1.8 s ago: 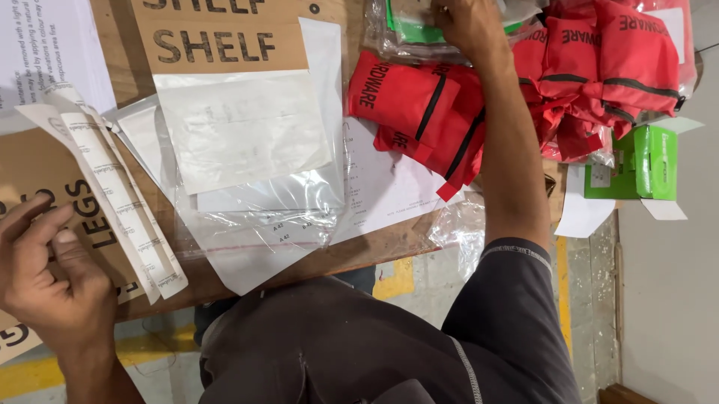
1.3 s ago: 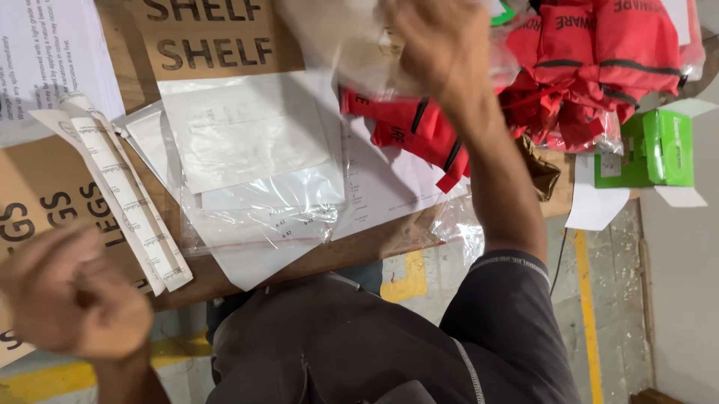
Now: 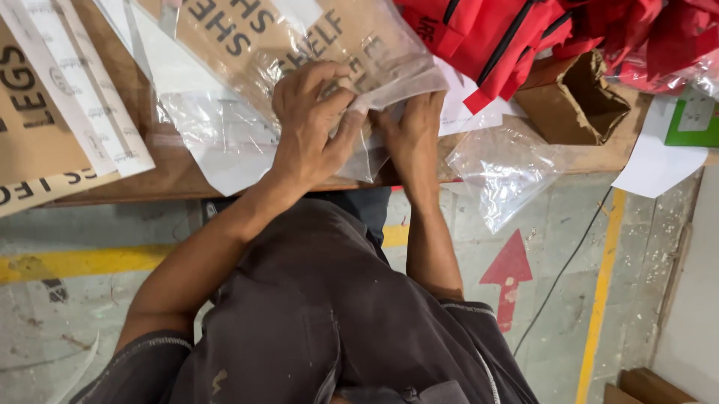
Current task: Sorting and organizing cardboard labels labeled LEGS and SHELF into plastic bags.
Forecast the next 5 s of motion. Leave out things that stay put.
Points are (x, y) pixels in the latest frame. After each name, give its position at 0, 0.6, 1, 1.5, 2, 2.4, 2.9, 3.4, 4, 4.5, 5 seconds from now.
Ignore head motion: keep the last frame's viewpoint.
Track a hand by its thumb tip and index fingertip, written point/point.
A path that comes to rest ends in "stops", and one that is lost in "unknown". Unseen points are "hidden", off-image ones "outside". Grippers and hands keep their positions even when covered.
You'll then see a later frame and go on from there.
clear plastic bag of SHELF labels: (301, 56) (272, 46) (307, 76) (298, 65) (301, 68) outside stops
bunch of brown SHELF label sheets: (303, 47) (282, 43) (330, 73) (402, 119) (603, 209) (322, 94) (323, 88) (322, 101) (325, 99) (316, 133) (313, 138)
left hand: (361, 111)/(357, 98) (367, 128)/(369, 113) (300, 78)/(280, 30) (236, 59)/(206, 8) (241, 55)/(206, 6) (243, 106)/(237, 77) (254, 123)/(247, 112) (245, 119)/(250, 103) (236, 111)/(239, 106) (237, 136)/(229, 116) (249, 176)/(267, 144)
right hand: (373, 109)/(406, 70) (387, 113)/(403, 86) (361, 127)/(373, 111) (454, 167)/(456, 155) (617, 321)/(616, 308) (407, 123)/(421, 103) (355, 113)/(393, 59) (377, 109)/(374, 98) (444, 100)/(446, 90) (445, 133)/(419, 105) (381, 143)/(354, 107)

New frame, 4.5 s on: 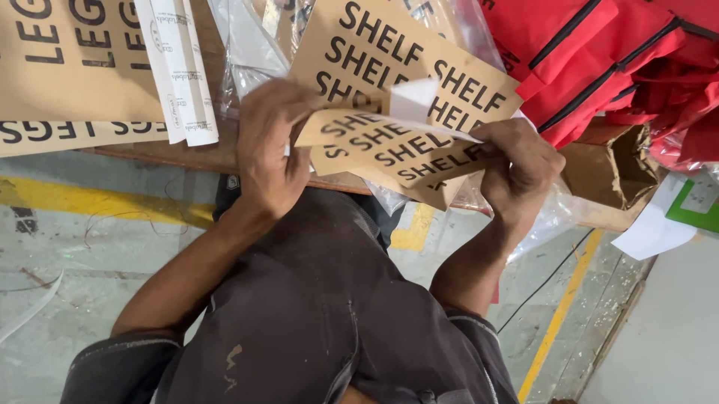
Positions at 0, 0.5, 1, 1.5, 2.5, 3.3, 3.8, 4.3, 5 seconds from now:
bunch of brown SHELF label sheets: (388, 135) (383, 140) (372, 146) (368, 139) (364, 129) (369, 125) (364, 128) (368, 128) (383, 152)
left hand: (311, 122)/(308, 100) (320, 166)/(334, 135) (320, 192)/(333, 161) (307, 178)/(329, 167) (329, 183)/(344, 163) (341, 178)/(341, 164) (344, 178)/(340, 165) (340, 178)/(339, 166) (344, 195)/(347, 191)
right hand: (508, 162)/(494, 130) (441, 157)/(430, 118) (431, 99)/(437, 85) (371, 82)/outside (386, 116)/(386, 78) (398, 98)/(440, 38) (404, 100)/(404, 61) (408, 124)/(424, 91) (447, 107)/(447, 77)

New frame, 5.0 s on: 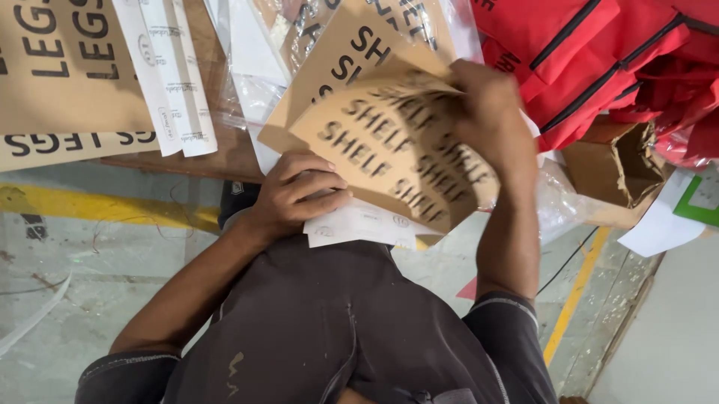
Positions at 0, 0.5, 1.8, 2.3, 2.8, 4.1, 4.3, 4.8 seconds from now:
clear plastic bag of SHELF labels: (388, 25) (388, 25) (388, 25) (394, 108) (401, 96) (426, 103) (413, 100) (393, 74)
bunch of brown SHELF label sheets: (382, 157) (373, 161) (341, 294) (351, 270) (350, 269) (360, 273) (368, 274) (372, 265)
left hand: (344, 200)/(346, 196) (344, 197)/(346, 192) (283, 245)/(301, 257) (325, 214)/(325, 224) (306, 210)/(320, 224) (324, 213)/(334, 230) (326, 224)/(339, 236) (332, 230)/(335, 230)
right hand: (445, 111)/(445, 82) (414, 149)/(410, 125) (450, 206)/(452, 201) (455, 184)/(455, 181) (516, 153)/(520, 167) (543, 171)/(548, 162) (497, 187)/(489, 167) (385, 116)/(361, 70)

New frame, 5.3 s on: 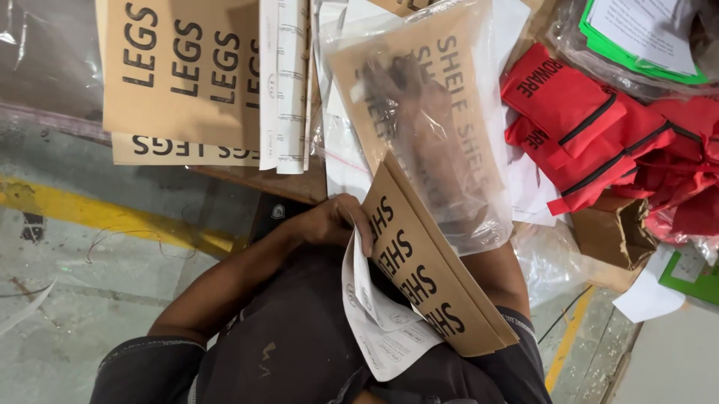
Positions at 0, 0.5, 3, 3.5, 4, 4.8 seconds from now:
clear plastic bag of SHELF labels: (421, 118) (446, 148) (439, 158) (439, 158) (439, 170) (413, 180)
bunch of brown SHELF label sheets: (416, 275) (404, 270) (441, 247) (362, 301) (353, 301) (418, 182)
left hand: (364, 249)/(367, 251) (361, 247)/(364, 249) (373, 250)/(381, 246) (326, 244)/(339, 255) (328, 248)/(353, 253) (379, 182)/(380, 172)
right hand: (388, 92)/(370, 62) (446, 171)/(446, 150) unknown

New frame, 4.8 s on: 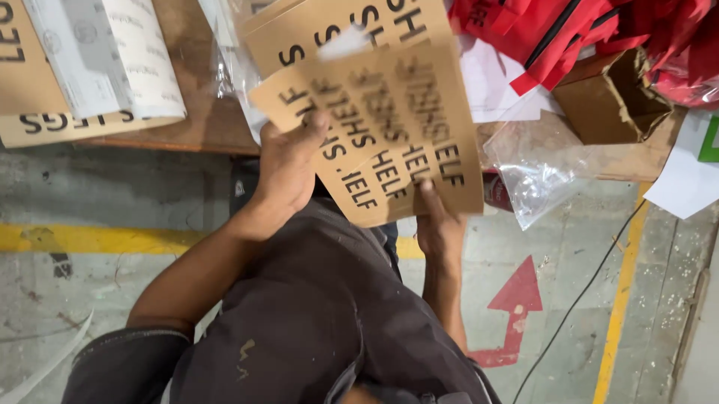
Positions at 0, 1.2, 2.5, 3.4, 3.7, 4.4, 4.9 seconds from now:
clear plastic bag of SHELF labels: (238, 62) (238, 62) (328, 6) (287, 1) (285, 7) (308, 33) (300, 1)
bunch of brown SHELF label sheets: (376, 118) (428, 126) (420, 158) (411, 141) (396, 129) (360, 92) (336, 29)
left hand: (323, 122)/(323, 110) (336, 130)/(307, 46) (311, 88)/(326, 65) (304, 109)/(311, 91) (323, 125)/(326, 111) (339, 101)/(332, 71) (348, 116)/(357, 97)
right hand: (419, 197)/(431, 173) (446, 205)/(461, 181) (462, 202)/(470, 180) (442, 187)/(458, 167) (435, 189)/(450, 169) (395, 150)/(408, 131) (372, 119)/(370, 97)

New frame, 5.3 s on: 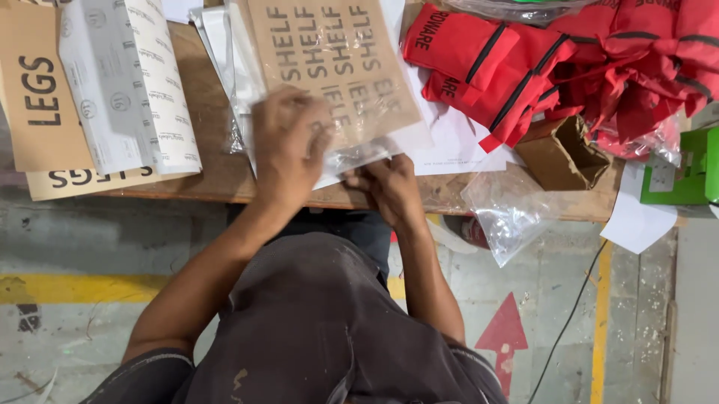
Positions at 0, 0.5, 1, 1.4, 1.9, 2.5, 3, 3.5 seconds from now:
clear plastic bag of SHELF labels: (335, 73) (306, 76) (324, 80) (303, 119) (307, 120) (314, 115) (311, 115) (317, 122)
bunch of brown SHELF label sheets: (335, 70) (306, 73) (320, 76) (301, 114) (304, 114) (313, 110) (306, 110) (317, 117)
left hand: (336, 134)/(327, 111) (290, 159)/(239, 115) (314, 155)/(321, 131) (285, 189)/(287, 170) (272, 158)/(259, 126) (270, 145)/(269, 121) (283, 164)/(277, 138) (291, 165)/(276, 133)
right hand: (372, 154)/(371, 135) (379, 137)/(418, 114) (389, 154)/(440, 129) (423, 195)/(402, 165) (379, 189)/(381, 174) (371, 192)/(372, 176) (384, 143)/(392, 118) (365, 173)/(369, 161)

